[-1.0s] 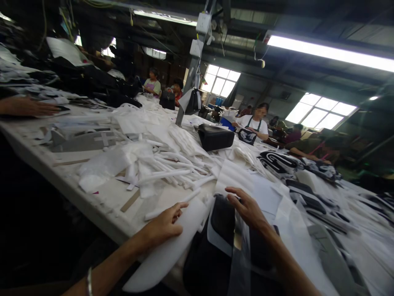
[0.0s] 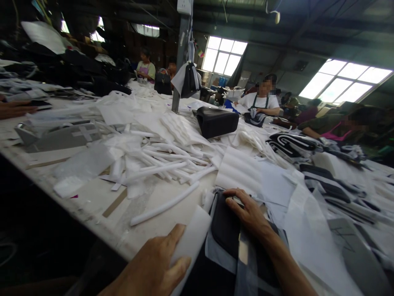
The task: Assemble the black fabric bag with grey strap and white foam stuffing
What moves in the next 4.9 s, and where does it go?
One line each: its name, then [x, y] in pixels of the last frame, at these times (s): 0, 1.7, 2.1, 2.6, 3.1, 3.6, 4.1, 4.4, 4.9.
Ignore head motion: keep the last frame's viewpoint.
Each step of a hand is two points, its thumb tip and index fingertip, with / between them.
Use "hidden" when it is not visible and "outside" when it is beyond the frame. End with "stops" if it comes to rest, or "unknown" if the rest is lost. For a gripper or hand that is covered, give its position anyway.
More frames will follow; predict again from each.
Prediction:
black fabric bag with grey strap: [237, 255] [237, 255] [236, 254] [234, 263] [236, 266] [237, 269] [238, 273] [240, 275] [241, 273]
white foam sheet: [192, 243] hidden [185, 248] [196, 238] [204, 233] [203, 233] [201, 235] [200, 241] [207, 242]

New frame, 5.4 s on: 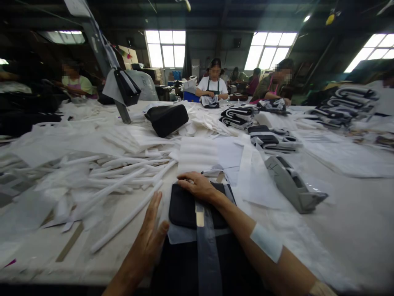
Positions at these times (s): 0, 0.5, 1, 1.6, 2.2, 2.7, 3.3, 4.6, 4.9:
black fabric bag with grey strap: [202, 238] [201, 241] [198, 241] [198, 241] [206, 225] [205, 231] [204, 231] [203, 236] [206, 237]
white foam sheet: [164, 210] [163, 209] [233, 201] [244, 219] [243, 217] [241, 220] [244, 231] [241, 220] [242, 221]
left hand: [166, 220]/[161, 196] [174, 216]/[164, 192] [169, 215]/[161, 197] [162, 213]/[158, 195] [226, 184]/[227, 180] [230, 186]/[226, 183] [227, 183]/[221, 185] [230, 182]/[230, 180] [233, 183]/[228, 192]
right hand: [179, 182]/[176, 180] [254, 171]/[240, 165] [234, 205]/[234, 188] [252, 203]/[232, 188] [235, 190]/[234, 195] [227, 190]/[229, 199] [222, 193]/[231, 201] [252, 211]/[246, 212] [256, 232]/[245, 231]

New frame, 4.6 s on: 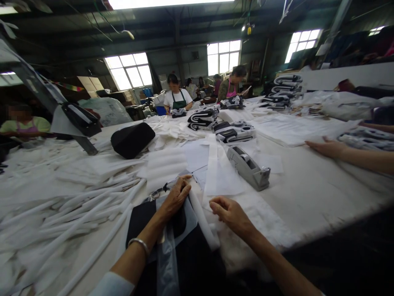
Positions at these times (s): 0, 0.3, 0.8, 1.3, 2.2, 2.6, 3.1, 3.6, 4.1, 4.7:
black fabric bag with grey strap: [169, 247] [171, 247] [171, 251] [172, 254] [172, 253] [167, 259] [170, 254] [170, 252] [163, 259] [164, 258]
white foam sheet: [203, 218] [203, 218] [204, 218] [206, 224] [199, 208] [194, 206] [190, 204] [204, 211] [111, 247] [111, 247]
left hand: [190, 185]/[192, 183] [191, 185]/[190, 194] [194, 187]/[191, 197] [194, 188]/[195, 194] [150, 186]/[160, 179] [134, 230]/[139, 212] [141, 235]/[142, 215] [127, 230]/[124, 215] [115, 272]/[122, 258] [120, 268]/[132, 258]
right hand: [209, 205]/[209, 208] [213, 224]/[211, 227] [208, 221]/[209, 227] [204, 220]/[206, 216] [197, 214]/[206, 192] [183, 216]/[188, 187] [187, 219]/[188, 195] [191, 204]/[198, 184] [198, 216]/[193, 203] [179, 240]/[178, 244]

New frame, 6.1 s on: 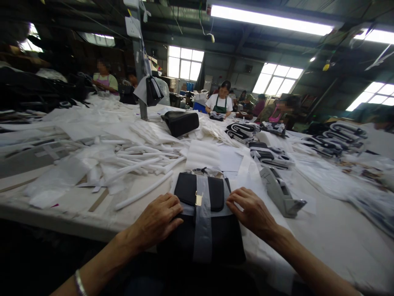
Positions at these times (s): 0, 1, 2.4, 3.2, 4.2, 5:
white foam sheet: [172, 187] [165, 212] [165, 209] [164, 217] [174, 190] [174, 190]
left hand: [179, 219]/[181, 216] [178, 180]/[177, 182] [179, 175]/[176, 182] [183, 177]/[179, 178] [186, 188]/[186, 183] [189, 223]/[195, 215]
right hand: [229, 202]/[230, 206] [227, 188]/[227, 185] [222, 180]/[227, 188] [226, 183]/[230, 188] [219, 209]/[213, 210] [221, 206]/[217, 209]

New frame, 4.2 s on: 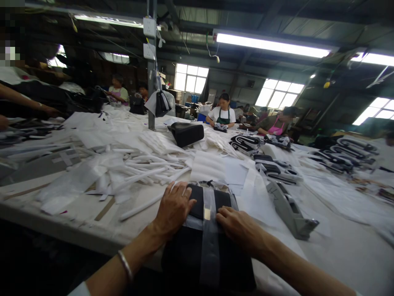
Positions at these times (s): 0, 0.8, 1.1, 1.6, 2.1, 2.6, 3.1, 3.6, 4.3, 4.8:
black fabric bag with grey strap: [208, 232] [210, 231] [209, 233] [212, 234] [212, 234] [209, 233] [210, 232] [210, 233] [209, 221] [206, 214]
left hand: [193, 200]/[193, 194] [196, 238]/[202, 229] [195, 238]/[202, 229] [202, 232]/[206, 216] [203, 238]/[204, 215] [203, 239]/[203, 217] [201, 235]/[203, 216] [197, 232]/[201, 217] [196, 230]/[199, 217] [197, 232]/[197, 218]
right hand: [226, 225]/[220, 225] [228, 221]/[224, 224] [226, 222]/[223, 226] [229, 222]/[223, 225] [220, 203]/[213, 202] [200, 216]/[197, 199] [208, 199]/[204, 187] [217, 201]/[213, 191] [231, 215]/[242, 220] [200, 211]/[199, 192]

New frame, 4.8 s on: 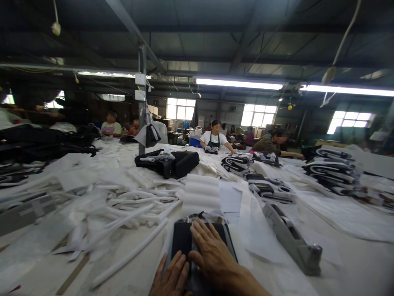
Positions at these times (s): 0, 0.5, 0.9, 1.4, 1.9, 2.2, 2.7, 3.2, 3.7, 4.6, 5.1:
black fabric bag with grey strap: [200, 259] [200, 269] [203, 265] [204, 264] [202, 256] [203, 259] [203, 260] [203, 260] [200, 262] [202, 258] [203, 255]
left hand: [191, 288]/[190, 266] [188, 285]/[191, 269] [201, 266]/[202, 259] [200, 264]/[202, 255] [198, 263]/[201, 256] [196, 261]/[202, 256] [197, 262]/[202, 257] [197, 263]/[203, 257] [199, 266]/[204, 259] [194, 259]/[201, 256] [194, 259]/[202, 257]
right hand: [192, 255]/[191, 230] [196, 273]/[192, 247] [206, 240]/[199, 243] [206, 216]/[204, 215] [204, 217]/[203, 216] [204, 221]/[204, 222] [201, 220]/[198, 223] [198, 215]/[195, 216] [192, 213]/[190, 218] [194, 211]/[196, 217] [196, 215]/[194, 215]

